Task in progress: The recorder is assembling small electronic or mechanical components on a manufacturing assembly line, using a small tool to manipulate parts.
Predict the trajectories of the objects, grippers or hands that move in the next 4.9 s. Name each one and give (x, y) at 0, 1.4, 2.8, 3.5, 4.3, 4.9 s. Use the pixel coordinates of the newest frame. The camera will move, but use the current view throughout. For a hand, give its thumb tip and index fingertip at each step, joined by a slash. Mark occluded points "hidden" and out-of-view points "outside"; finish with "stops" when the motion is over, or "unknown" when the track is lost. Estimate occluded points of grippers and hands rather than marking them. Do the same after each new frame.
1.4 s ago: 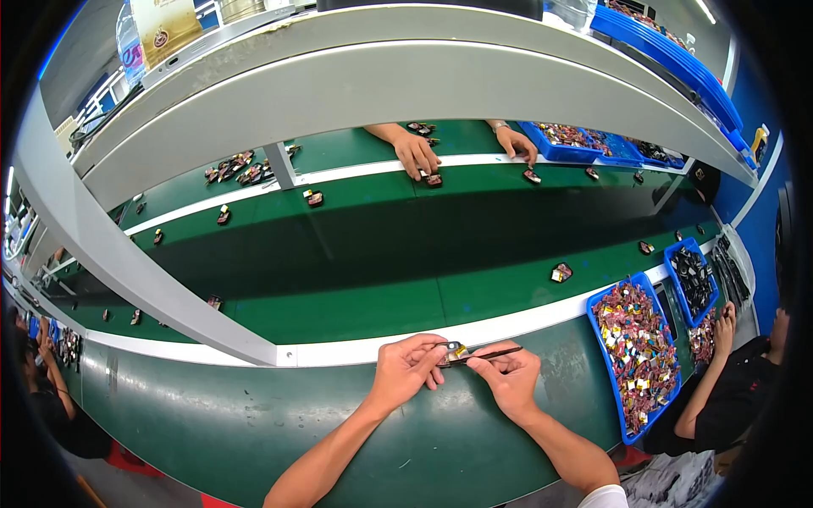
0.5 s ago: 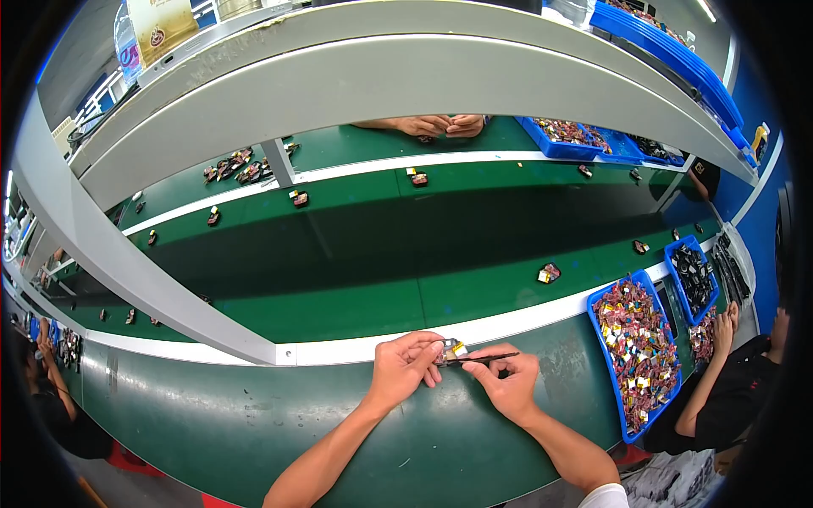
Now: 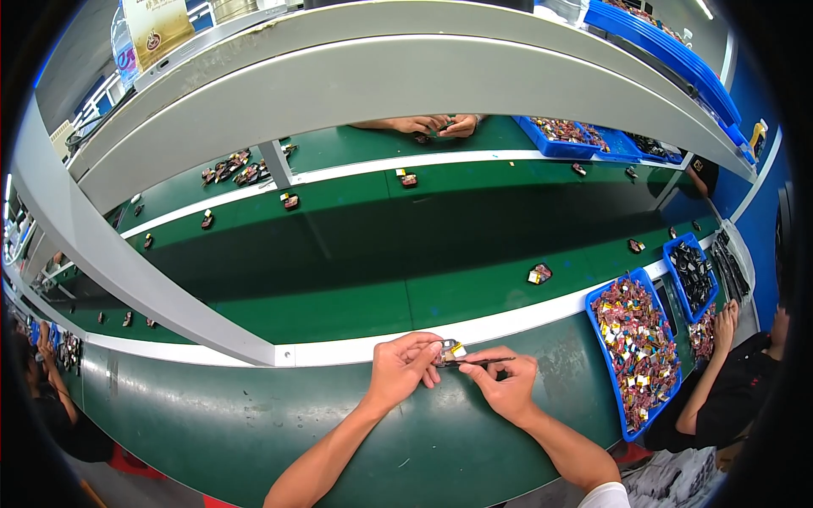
black tweezers: (484, 362) (480, 370) (479, 373) (478, 352) (475, 354) (504, 338)
small black wired component: (450, 351) (450, 356) (452, 353) (389, 256) (345, 293) (345, 293)
small black wired component: (540, 273) (540, 273) (540, 273) (540, 273) (493, 306) (483, 347)
left hand: (437, 345)/(443, 342) (443, 352)/(442, 348) (443, 354)/(440, 345) (404, 269)/(400, 259) (444, 287)/(438, 285) (439, 336)/(441, 331)
right hand: (465, 365)/(470, 361) (462, 372)/(466, 369) (459, 370)/(464, 368) (466, 354)/(473, 347) (460, 356)/(468, 347) (484, 344)/(488, 338)

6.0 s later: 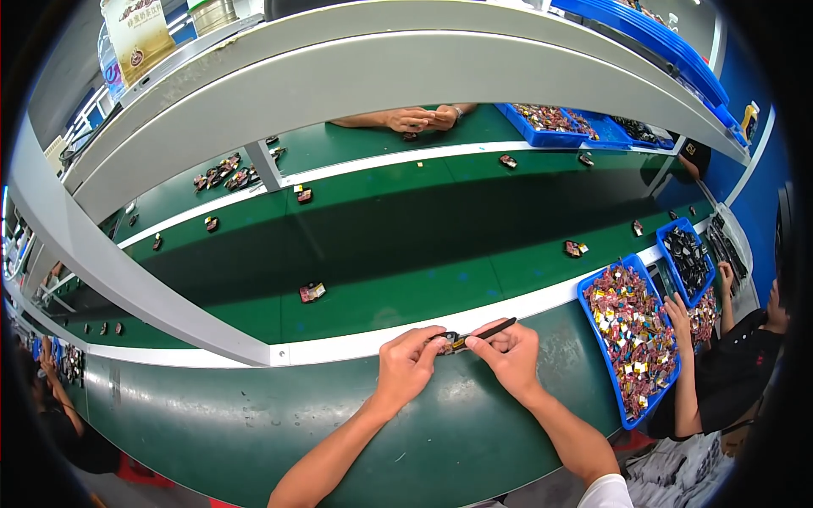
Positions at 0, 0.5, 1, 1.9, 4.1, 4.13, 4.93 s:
black tweezers: (489, 333) (490, 331) (491, 331) (485, 341) (474, 360) (473, 360) (465, 349)
small black wired component: (450, 342) (453, 342) (451, 342) (445, 341) (445, 345) (444, 344) (335, 290)
left hand: (440, 340)/(441, 330) (443, 340)/(445, 330) (441, 341)/(442, 329) (435, 334)/(442, 327) (443, 341)/(444, 333) (443, 341)/(444, 333) (459, 262)/(456, 261)
right hand: (470, 339)/(474, 334) (472, 338)/(473, 335) (472, 340)/(474, 335) (464, 345)/(468, 337) (455, 358)/(459, 355) (455, 358)/(460, 355) (452, 353)/(458, 346)

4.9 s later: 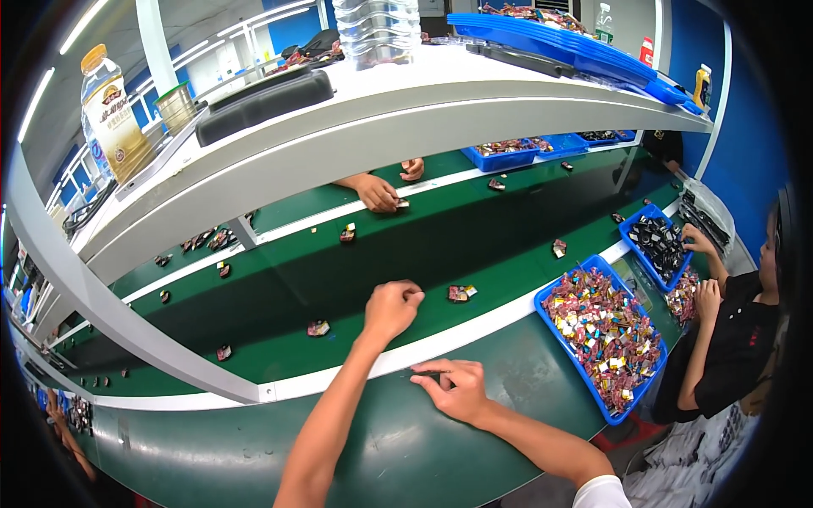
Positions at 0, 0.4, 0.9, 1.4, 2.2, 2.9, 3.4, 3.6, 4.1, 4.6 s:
black tweezers: (428, 372) (425, 376) (425, 370) (452, 354) stops
small black wired component: (460, 293) (452, 297) (394, 327) (395, 355) (395, 352) (403, 354) stops
left hand: (417, 294)/(416, 294) (446, 290)/(434, 297) (389, 324)/(390, 328) (403, 350)/(404, 349) (404, 354)/(407, 343) (410, 359)/(412, 348) stops
right hand: (417, 377)/(421, 370) (413, 380)/(417, 371) (414, 376)/(420, 369) (437, 362)/(441, 355) (439, 361)/(444, 353) (439, 357)/(443, 349) (440, 359)/(441, 353) stops

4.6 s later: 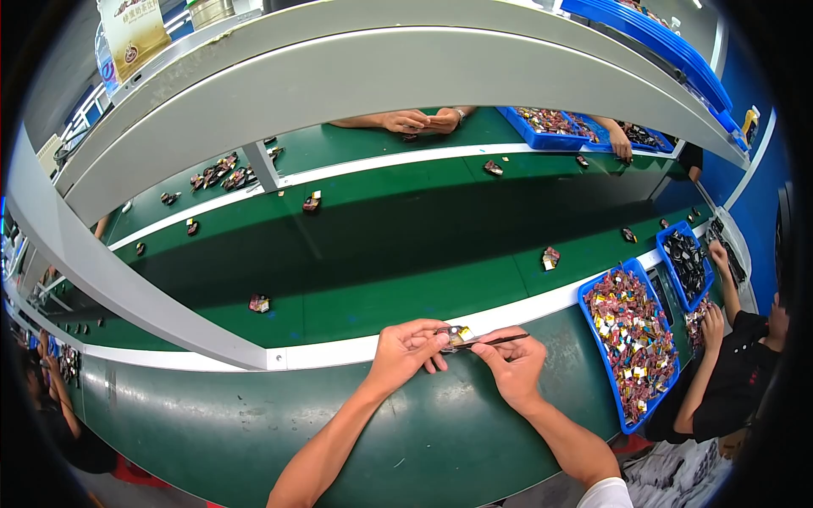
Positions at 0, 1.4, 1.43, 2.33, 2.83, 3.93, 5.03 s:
black tweezers: (497, 340) (490, 349) (491, 349) (481, 365) (485, 349) (464, 357) (496, 335)
small black wired component: (453, 338) (452, 340) (452, 340) (451, 343) (373, 292) (302, 299) (302, 299)
small black wired component: (550, 258) (550, 258) (550, 258) (550, 258) (550, 258) (508, 286) (451, 340)
left hand: (444, 336)/(449, 329) (440, 335)/(446, 329) (440, 335)/(446, 329) (448, 340)/(448, 333) (365, 288)/(363, 287) (484, 270)/(487, 264) (435, 331)/(436, 328)
right hand: (477, 344)/(483, 338) (471, 351)/(476, 346) (470, 352)/(476, 348) (465, 359)/(466, 362) (467, 349)/(475, 344) (455, 357)/(460, 352) (476, 339)/(482, 333)

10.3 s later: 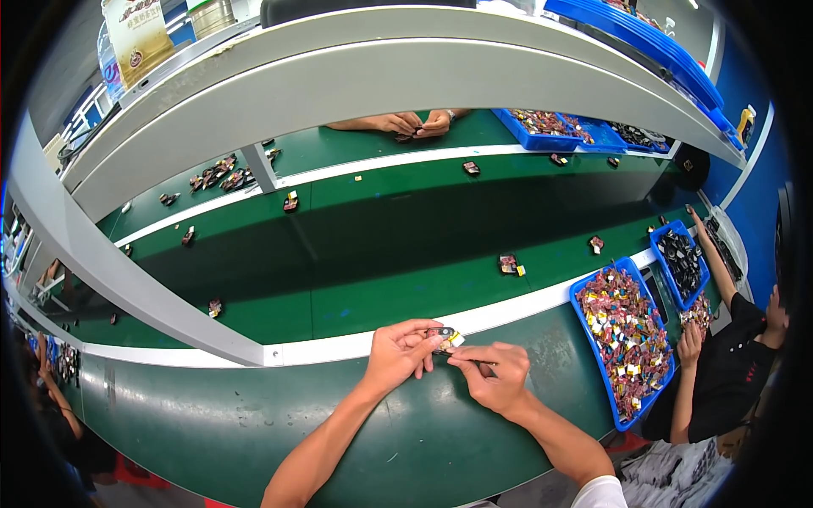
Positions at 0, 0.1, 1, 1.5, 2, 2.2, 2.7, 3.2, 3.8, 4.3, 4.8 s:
black tweezers: (475, 362) (475, 363) (481, 339) (484, 328) (489, 325) (492, 324) (487, 327) (484, 330) (482, 332) (462, 340) (458, 344)
small black wired component: (446, 339) (446, 339) (388, 313) (355, 306) (314, 313) (294, 314) stops
small black wired component: (509, 265) (509, 265) (509, 265) (509, 265) (509, 265) (509, 265) (509, 265) (509, 265) (509, 265) (509, 265) (416, 287)
left hand: (438, 337)/(443, 326) (440, 338)/(443, 327) (417, 293)/(417, 288) (382, 277)/(369, 267) (376, 301)/(373, 292) (406, 322)/(403, 310) (414, 318)/(407, 322) (413, 320)/(408, 319) (412, 323)/(408, 320) (367, 302)/(367, 296) (419, 273)/(409, 268)
right hand: (457, 356)/(460, 356) (457, 357)/(459, 359) (471, 342)/(474, 338) (476, 331)/(479, 325) (481, 328)/(484, 322) (484, 328)/(488, 321) (482, 331)/(485, 324) (478, 333)/(481, 328) (475, 337)/(479, 330) (451, 346)/(472, 366) (447, 349)/(468, 365)

